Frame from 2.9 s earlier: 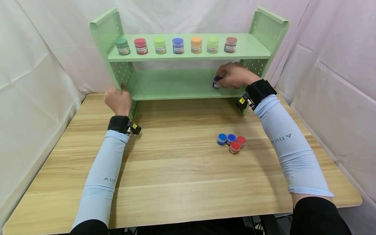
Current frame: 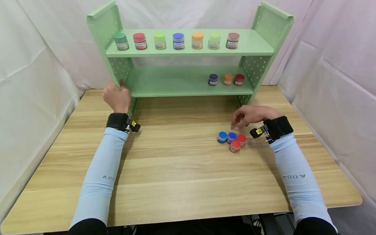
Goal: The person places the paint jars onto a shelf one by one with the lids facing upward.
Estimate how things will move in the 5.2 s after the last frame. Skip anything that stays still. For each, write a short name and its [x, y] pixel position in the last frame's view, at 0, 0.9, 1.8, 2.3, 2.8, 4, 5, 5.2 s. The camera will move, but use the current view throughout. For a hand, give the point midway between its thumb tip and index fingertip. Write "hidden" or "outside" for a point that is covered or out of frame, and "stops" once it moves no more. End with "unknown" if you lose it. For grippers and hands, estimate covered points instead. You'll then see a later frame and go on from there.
small red paint jar: [241, 140] [241, 138] [237, 129] [233, 120] [231, 118] [229, 117] [219, 108] [215, 103]
right hand: [236, 127] [241, 132] [239, 125] [234, 115] [231, 118] [228, 117] [218, 109] [214, 104]

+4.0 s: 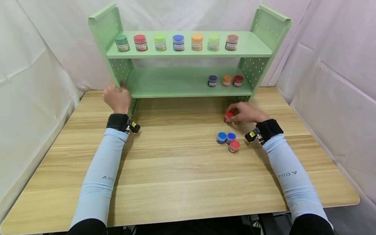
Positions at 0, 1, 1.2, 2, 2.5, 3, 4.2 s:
small red paint jar: [228, 117] [219, 109] [214, 104] [205, 86] [200, 82] stops
right hand: [228, 117] [218, 110] [213, 105] [202, 85] [198, 82] [198, 80] [199, 71]

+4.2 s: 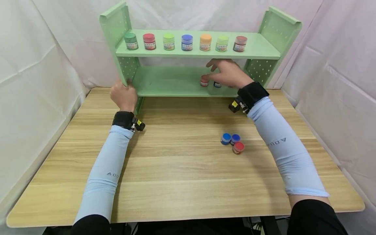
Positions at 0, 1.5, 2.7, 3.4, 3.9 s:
small red paint jar: [238, 148] [238, 148] [245, 140] [239, 126] [236, 122]
right hand: [206, 72] [237, 130] [244, 132] [241, 122] [236, 118]

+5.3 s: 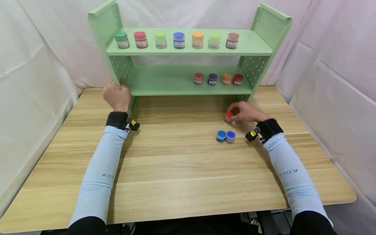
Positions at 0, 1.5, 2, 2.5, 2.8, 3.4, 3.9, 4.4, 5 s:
small red paint jar: [228, 117] [204, 105] [191, 90] [185, 84] [185, 79] stops
right hand: [228, 117] [203, 107] [189, 92] [182, 84] [182, 80] [181, 76] [185, 76] [208, 94] [228, 121]

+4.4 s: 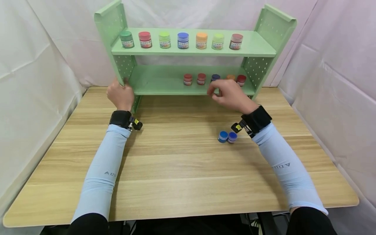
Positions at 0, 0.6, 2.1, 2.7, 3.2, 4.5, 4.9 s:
small royal blue paint jar: [232, 138] [232, 138] [232, 137] [234, 129] [229, 121] [227, 118] [227, 118]
right hand: [211, 94] [230, 121] [232, 136] [234, 128] [229, 119] stops

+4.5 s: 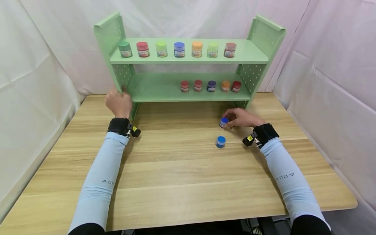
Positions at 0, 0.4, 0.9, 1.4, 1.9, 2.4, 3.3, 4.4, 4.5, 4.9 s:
small royal blue paint jar: [224, 123] [223, 123] [223, 122] [217, 116] [188, 99] [173, 93] [172, 86] stops
right hand: [224, 123] [225, 123] [224, 122] [217, 115] [187, 99] [170, 92] [171, 85] [174, 86] [176, 88] [196, 103]

